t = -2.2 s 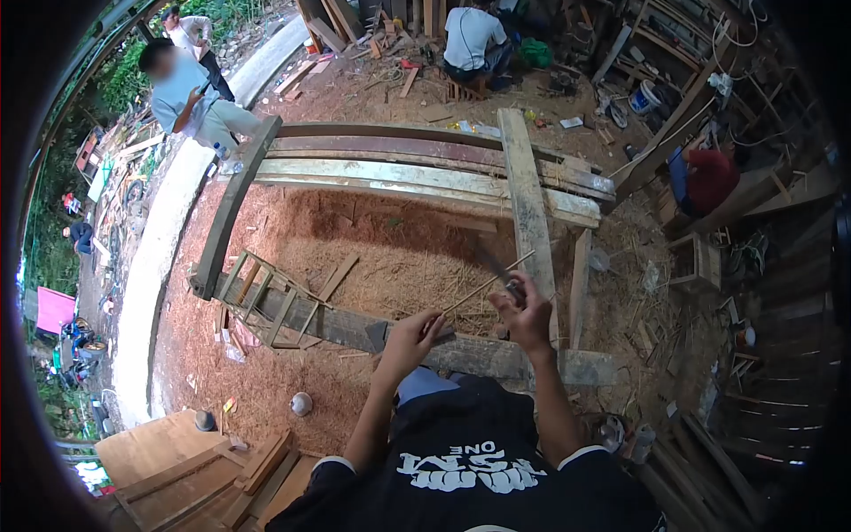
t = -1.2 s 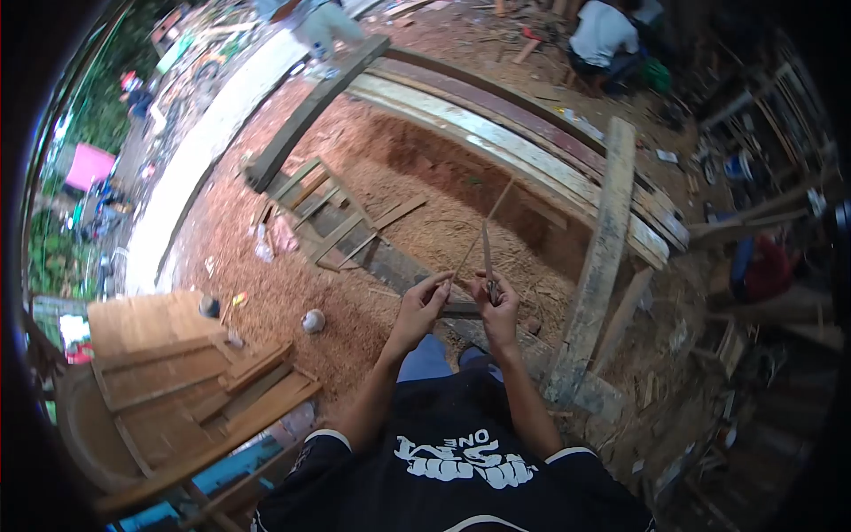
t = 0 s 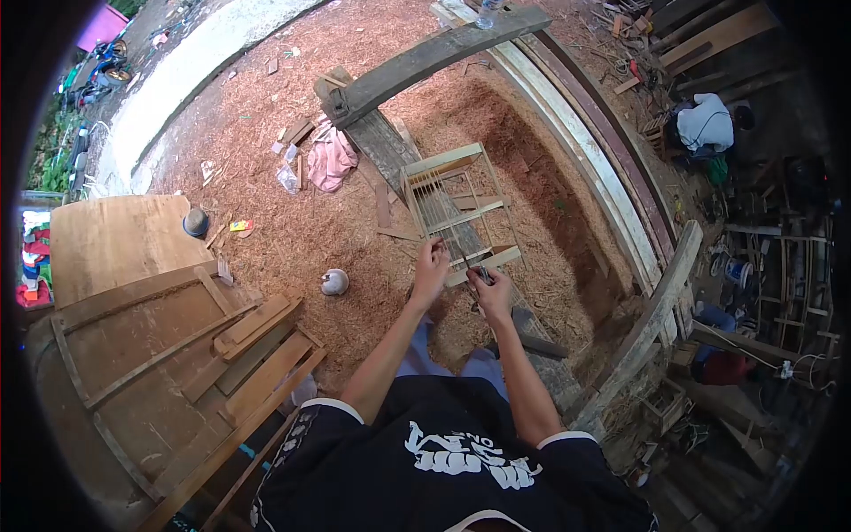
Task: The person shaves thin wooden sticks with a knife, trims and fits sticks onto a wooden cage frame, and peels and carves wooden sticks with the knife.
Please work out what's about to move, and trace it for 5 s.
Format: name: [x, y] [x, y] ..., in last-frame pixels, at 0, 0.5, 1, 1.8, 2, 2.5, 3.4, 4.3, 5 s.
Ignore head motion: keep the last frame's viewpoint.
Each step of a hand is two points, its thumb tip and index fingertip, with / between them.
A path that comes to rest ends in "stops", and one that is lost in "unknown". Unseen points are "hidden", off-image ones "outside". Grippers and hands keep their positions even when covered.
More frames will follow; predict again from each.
knife with dark handle: [472, 265] [469, 258] [468, 258] [467, 259] [466, 258] [463, 249] [471, 269] stops
thin wooden stick: [453, 237] [447, 223] [444, 223] [444, 223] [443, 223] [445, 219] [447, 221] [449, 227] [447, 229]
left hand: [446, 253]/[441, 240] [454, 263]/[453, 235] [451, 267]/[453, 239] stops

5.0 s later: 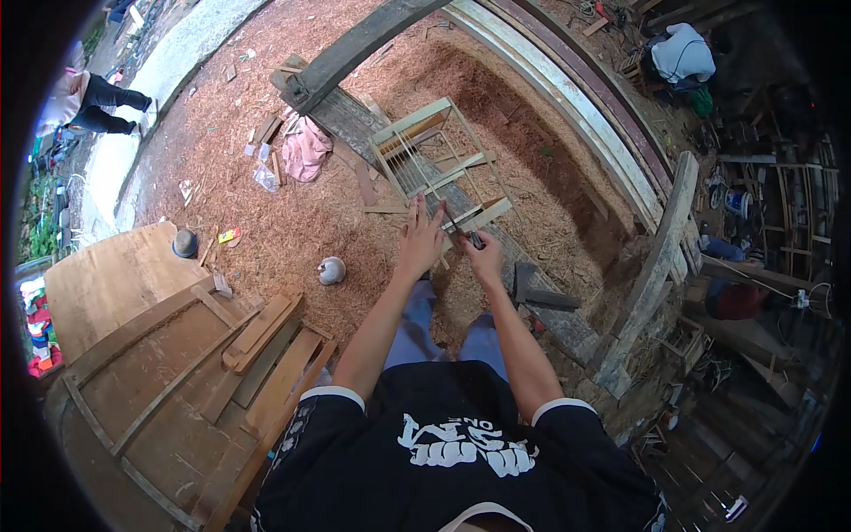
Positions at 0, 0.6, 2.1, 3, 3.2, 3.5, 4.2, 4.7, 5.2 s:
knife with dark handle: [463, 230] [465, 232] [677, 288] [734, 338] [728, 343] [718, 351] [713, 353] [713, 349] [702, 338]
thin wooden stick: [428, 190] [429, 190] [604, 286] [721, 351] [717, 346] [720, 346] [725, 338] [718, 349] [715, 347]
left hand: [439, 233]/[443, 204] [439, 232]/[444, 203] [609, 292]/[607, 282] [714, 362]/[714, 355] [713, 354]/[712, 347] [713, 357]/[710, 357] [706, 358]/[700, 361] [710, 361]/[705, 363] [709, 357]/[706, 355]
right hand: [461, 241]/[468, 234] [464, 241]/[469, 235] [674, 304]/[676, 297] [735, 348]/[722, 342] [730, 352]/[719, 346] [718, 364]/[714, 356] [711, 364]/[717, 354] [711, 360]/[714, 352] [699, 354]/[692, 349]

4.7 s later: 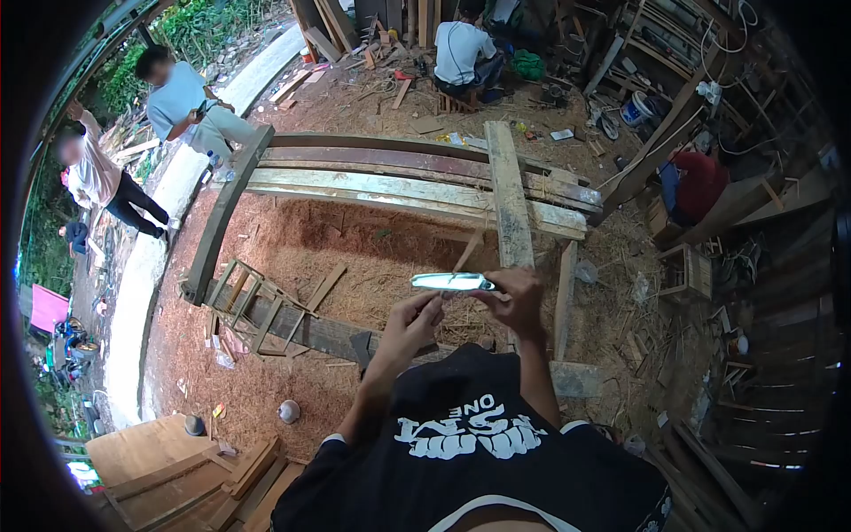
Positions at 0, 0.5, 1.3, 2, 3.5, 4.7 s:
knife with dark handle: [459, 282] [443, 284] [460, 282] [460, 278] [454, 282] [432, 262]
thin wooden stick: [448, 278] [439, 279] [469, 262] [469, 258] [474, 259] [448, 252]
left hand: [441, 301]/[449, 309] [428, 299]/[441, 298] [446, 292]/[453, 298] [447, 290]/[454, 297] [441, 298]/[446, 295] [436, 278]/[444, 284]
right hand: [465, 298]/[481, 282] [446, 305]/[456, 304] [460, 282]/[460, 281] [456, 284]/[458, 283] [455, 289]/[459, 287] [447, 280]/[460, 270]

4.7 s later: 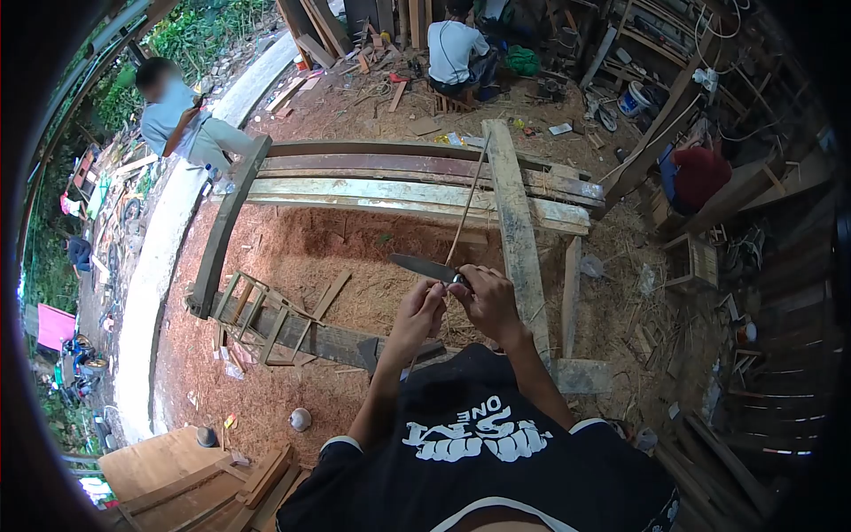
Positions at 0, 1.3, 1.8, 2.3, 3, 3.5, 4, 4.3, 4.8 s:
knife with dark handle: [433, 270] [433, 278] [451, 288] [420, 290] [435, 327] [431, 329] [410, 333] [397, 350] [423, 375]
thin wooden stick: [449, 258] [448, 262] [437, 273] [430, 274] [434, 319] [423, 323] [389, 343] [393, 370] [389, 393]
left hand: [438, 285]/[447, 291] [439, 286]/[443, 298] [424, 298]/[426, 311] [426, 296]/[433, 302] [420, 337]/[422, 349] [413, 348]/[416, 361] [386, 356]/[396, 361] [393, 363]/[402, 372] [374, 393]/[389, 383]
right hand: [449, 287]/[462, 276] [450, 291]/[458, 273] [461, 298]/[470, 285] [436, 301]/[445, 287] [446, 336]/[458, 326] [425, 350]/[437, 348] [410, 356]/[427, 347] [408, 366]/[407, 342] [418, 391]/[428, 383]

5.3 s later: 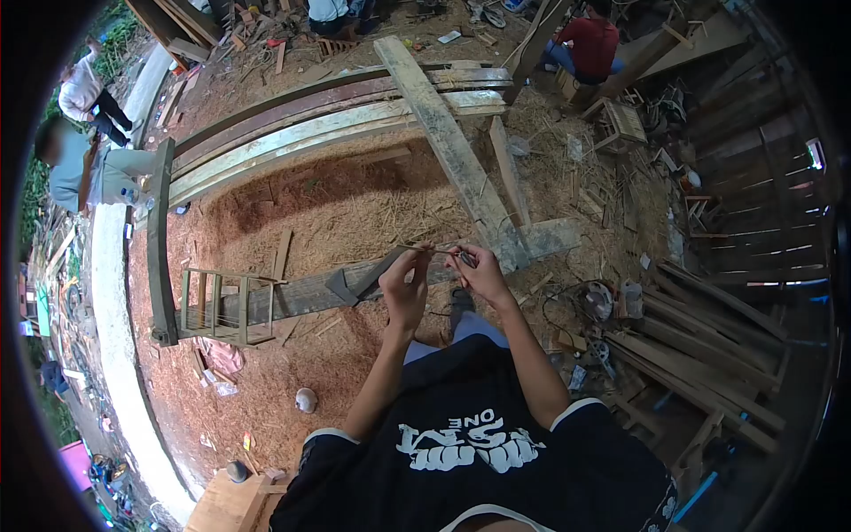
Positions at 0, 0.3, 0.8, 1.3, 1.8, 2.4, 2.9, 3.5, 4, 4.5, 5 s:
knife with dark handle: [447, 251] [505, 230] [515, 202] [508, 196] [517, 191] [517, 189] [524, 188] [533, 184] [520, 200] [513, 200] [533, 187]
thin wooden stick: [428, 249] [479, 212] [500, 175] [509, 174] [511, 172] [516, 170] [526, 170] stops
left hand: [425, 257]/[426, 247] [468, 218]/[470, 211] [493, 176]/[495, 172] [503, 177]/[505, 173] [504, 175]/[505, 169] [510, 172]/[511, 167] [524, 172]/[526, 166] stops
right hand: [452, 257]/[450, 253] [505, 235]/[505, 226] [519, 213]/[517, 209] [511, 202]/[509, 200] [521, 203]/[517, 202] [520, 193]/[518, 196] [527, 196]/[525, 199] [538, 194]/[535, 193] [526, 194]/[522, 214] [505, 205]/[509, 219] [528, 193]/[527, 211]

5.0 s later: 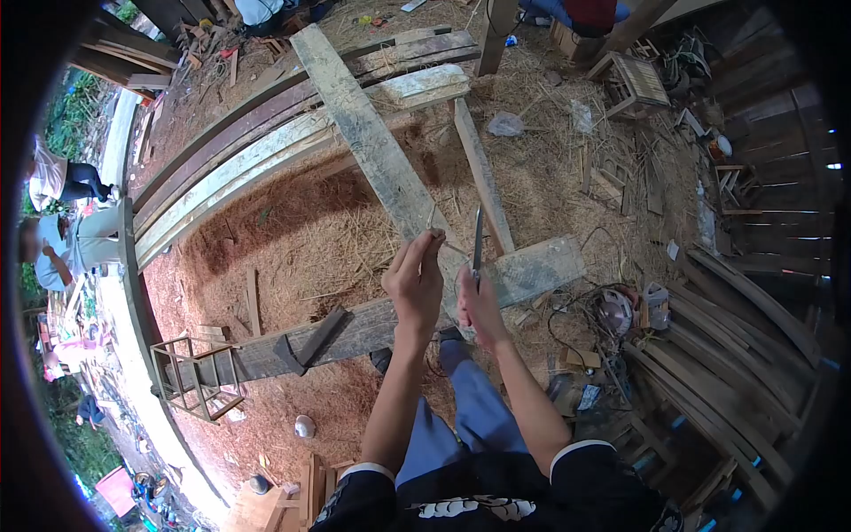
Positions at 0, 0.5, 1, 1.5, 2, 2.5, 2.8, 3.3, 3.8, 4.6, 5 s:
knife with dark handle: [477, 250] [443, 248] [442, 249] [446, 256] [447, 254] [443, 256] [445, 251] [450, 257] [455, 266] [461, 262] [464, 264]
thin wooden stick: [445, 242] [435, 241] [427, 244] [433, 246] [436, 252] [428, 243] [420, 240] [400, 253] [416, 262] [426, 280] [424, 274]
left hand: [433, 240]/[431, 230] [416, 235]/[417, 227] [417, 247]/[417, 238] [418, 249]/[419, 240] [424, 251]/[422, 243] [407, 240]/[406, 233] [405, 243]/[404, 235] [400, 257]/[398, 251] [411, 269]/[412, 263] [425, 277]/[425, 271] [421, 278]/[421, 272]
right hand: [465, 266]/[466, 293] [449, 260]/[445, 294] [446, 265]/[447, 299] [449, 268]/[447, 291] [454, 275]/[449, 297] [449, 268]/[457, 280] [448, 274]/[440, 293] [456, 269]/[470, 276] [457, 273]/[467, 287] [467, 271]/[482, 284] [459, 271]/[463, 291]

